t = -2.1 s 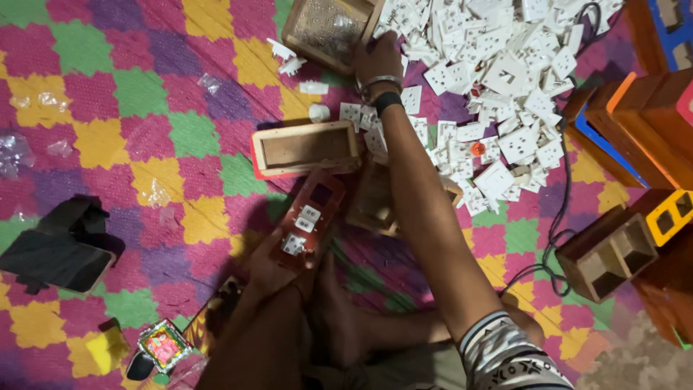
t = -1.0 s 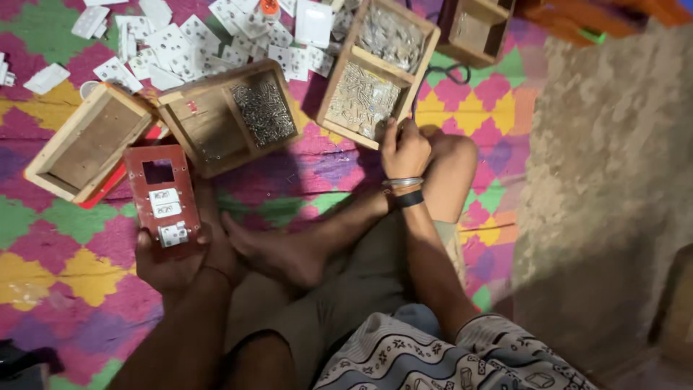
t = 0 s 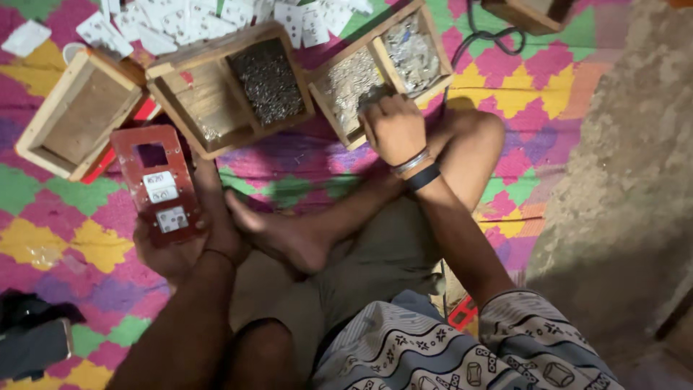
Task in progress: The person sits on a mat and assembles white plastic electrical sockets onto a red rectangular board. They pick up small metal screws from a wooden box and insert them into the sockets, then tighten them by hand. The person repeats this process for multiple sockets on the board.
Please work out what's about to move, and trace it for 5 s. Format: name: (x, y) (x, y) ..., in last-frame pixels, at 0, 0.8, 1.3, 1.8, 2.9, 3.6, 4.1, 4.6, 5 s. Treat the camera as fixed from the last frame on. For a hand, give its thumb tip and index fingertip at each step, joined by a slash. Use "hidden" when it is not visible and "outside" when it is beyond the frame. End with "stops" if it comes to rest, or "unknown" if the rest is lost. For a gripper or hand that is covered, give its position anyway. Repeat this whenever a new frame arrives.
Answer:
red board with white sockets: (158, 184) (163, 182) (165, 183) (165, 182) (175, 169) (217, 154) stops
left hand: (208, 139)/(223, 139) (200, 164)/(222, 155) (200, 163)/(223, 153) (209, 153)/(223, 137) (146, 218)/(169, 162) (199, 203)/(205, 151) (208, 205)/(203, 155) (213, 204)/(208, 158) (206, 201)/(209, 157)
right hand: (360, 117)/(372, 115) (336, 103)/(338, 72) (349, 119)/(330, 100) (358, 121)/(345, 113) (354, 92)/(354, 90) (222, 162)/(217, 156) (224, 164)/(218, 159) (225, 162)/(222, 156) (216, 170)/(215, 161)

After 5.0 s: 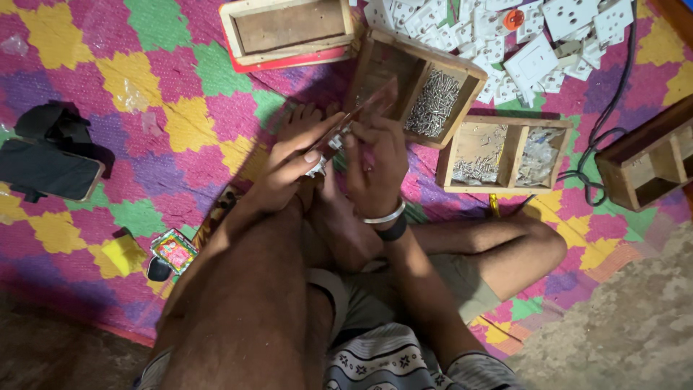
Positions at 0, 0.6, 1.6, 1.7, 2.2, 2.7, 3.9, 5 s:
red board with white sockets: (345, 126) (344, 126) (343, 127) (343, 129) (341, 117) (348, 134) (375, 161) (373, 158)
left hand: (317, 153)/(336, 120) (318, 155)/(337, 120) (317, 154)/(334, 120) (317, 156)/(336, 121) (319, 143)/(338, 107) (337, 146)/(357, 104) (356, 186)/(368, 157) (335, 170)/(361, 148)
right hand: (349, 136)/(359, 130) (346, 134)/(357, 131) (345, 130)/(357, 134) (352, 123)/(362, 132) (348, 124)/(356, 122) (358, 118)/(362, 116) (380, 163)/(390, 160) (378, 186)/(380, 177)

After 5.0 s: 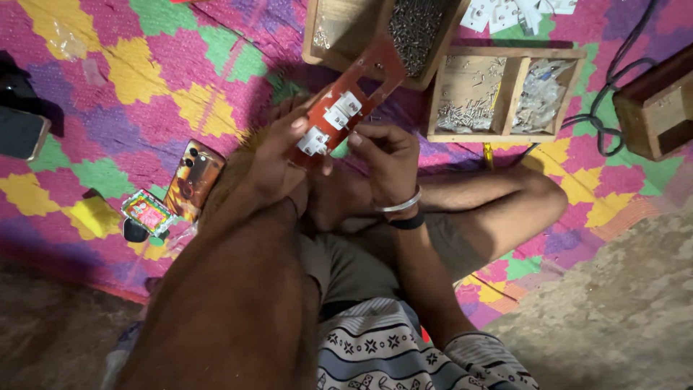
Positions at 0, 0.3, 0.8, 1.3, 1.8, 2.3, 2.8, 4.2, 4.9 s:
red board with white sockets: (345, 105) (347, 104) (341, 97) (332, 85) (327, 85) (323, 86) (310, 88) (356, 109) (357, 110)
left hand: (299, 119)/(334, 94) (303, 121)/(334, 90) (290, 111)/(324, 92) (276, 97)/(314, 90) (267, 98)/(311, 93) (265, 99)/(305, 92) (259, 95)/(305, 98) (339, 135)/(358, 96) (340, 136)/(356, 99)
right hand: (357, 138)/(359, 128) (357, 133)/(353, 125) (348, 128)/(352, 119) (355, 140)/(362, 118) (346, 154)/(338, 121) (335, 153)/(331, 125) (459, 100)/(458, 96) (357, 125)/(364, 117) (362, 111)/(374, 107)

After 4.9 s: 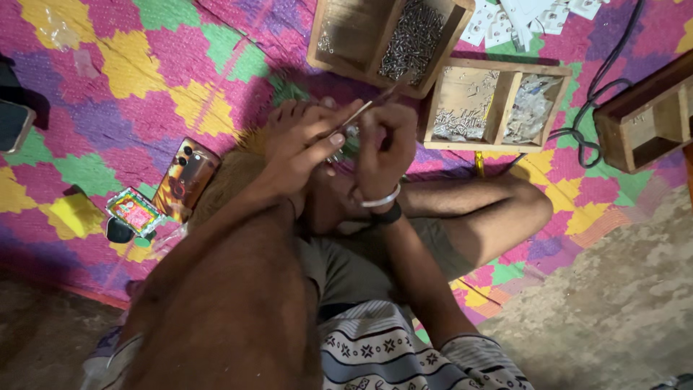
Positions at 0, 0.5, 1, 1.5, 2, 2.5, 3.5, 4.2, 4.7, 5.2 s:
red board with white sockets: (357, 115) (354, 116) (355, 117) (341, 119) (345, 117) (339, 116) (348, 118) (357, 124) (354, 126) (343, 121)
left hand: (339, 140)/(356, 104) (338, 140)/(356, 107) (334, 139)/(352, 111) (310, 133)/(330, 105) (325, 135)/(341, 106) (311, 135)/(329, 104) (326, 134)/(341, 103) (333, 142)/(355, 112) (329, 142)/(350, 115) (317, 140)/(339, 109)
right hand: (362, 116)/(373, 113) (361, 117)/(377, 115) (353, 123)/(371, 115) (448, 110)/(451, 104) (445, 106)/(444, 111) (453, 113)/(452, 107) (454, 109)/(457, 105) (374, 125)/(372, 123) (369, 126)/(369, 123) (354, 125)/(362, 122)

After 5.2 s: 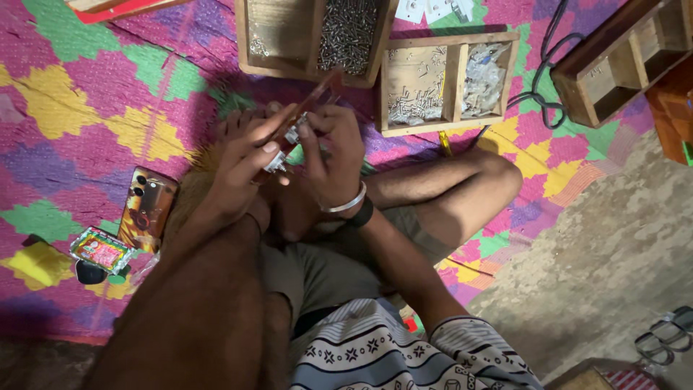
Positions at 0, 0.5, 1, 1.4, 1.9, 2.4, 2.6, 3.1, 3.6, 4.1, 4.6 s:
red board with white sockets: (296, 124) (302, 121) (298, 120) (297, 122) (295, 120) (304, 123) (307, 122) (305, 122) (306, 122) (303, 121) (316, 130)
left hand: (272, 148)/(290, 111) (284, 144)/(299, 111) (282, 143)/(297, 108) (279, 145)/(293, 111) (276, 141)/(289, 108) (290, 146)/(300, 110) (288, 148)/(302, 115) (286, 148)/(300, 114) (291, 149)/(303, 111) (285, 143)/(299, 111) (291, 156)/(307, 125)
right hand: (306, 127)/(313, 122) (313, 122)/(322, 114) (312, 115)/(319, 115) (309, 109)/(316, 118) (311, 119)/(314, 115) (328, 122)/(328, 118) (327, 120)/(324, 119) (320, 119)/(322, 116) (317, 113)/(322, 117) (318, 112)/(323, 116) (324, 133)/(328, 127)

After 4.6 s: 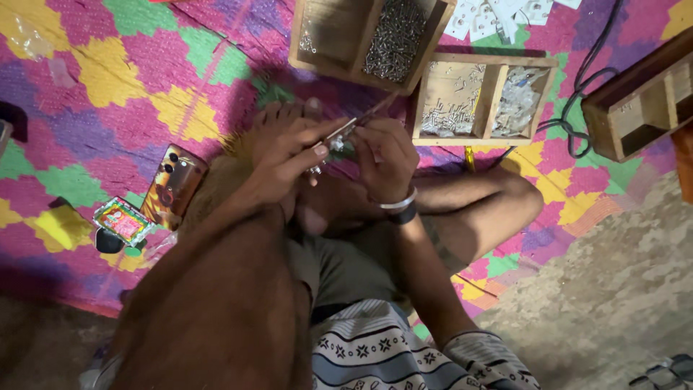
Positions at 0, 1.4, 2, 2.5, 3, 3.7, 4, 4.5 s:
red board with white sockets: (348, 130) (348, 165) (347, 203) (338, 167) (305, 103) (325, 98) (338, 115) (333, 114)
left hand: (320, 152)/(339, 124) (330, 177)/(345, 161) (327, 218)/(352, 199) (323, 188)/(343, 163) (303, 144)/(302, 105) (321, 148)/(331, 114) (322, 163)/(344, 135) (323, 159)/(341, 134)
right hand: (355, 134)/(361, 128) (362, 164)/(367, 153) (361, 196)/(363, 194) (444, 103)/(445, 100) (426, 86)/(430, 80) (396, 68)/(403, 56) (367, 126)/(362, 118) (358, 133)/(356, 124)

